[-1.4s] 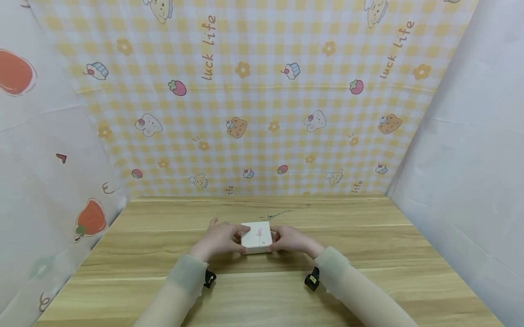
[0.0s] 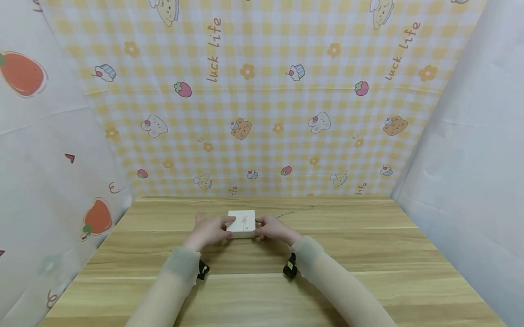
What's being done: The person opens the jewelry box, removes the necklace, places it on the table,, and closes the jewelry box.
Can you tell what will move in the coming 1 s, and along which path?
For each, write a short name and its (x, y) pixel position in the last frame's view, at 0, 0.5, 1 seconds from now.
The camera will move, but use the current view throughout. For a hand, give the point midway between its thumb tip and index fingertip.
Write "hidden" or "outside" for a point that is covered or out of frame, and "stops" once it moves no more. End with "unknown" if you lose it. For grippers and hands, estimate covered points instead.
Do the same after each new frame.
left hand: (230, 228) (227, 221) (227, 217)

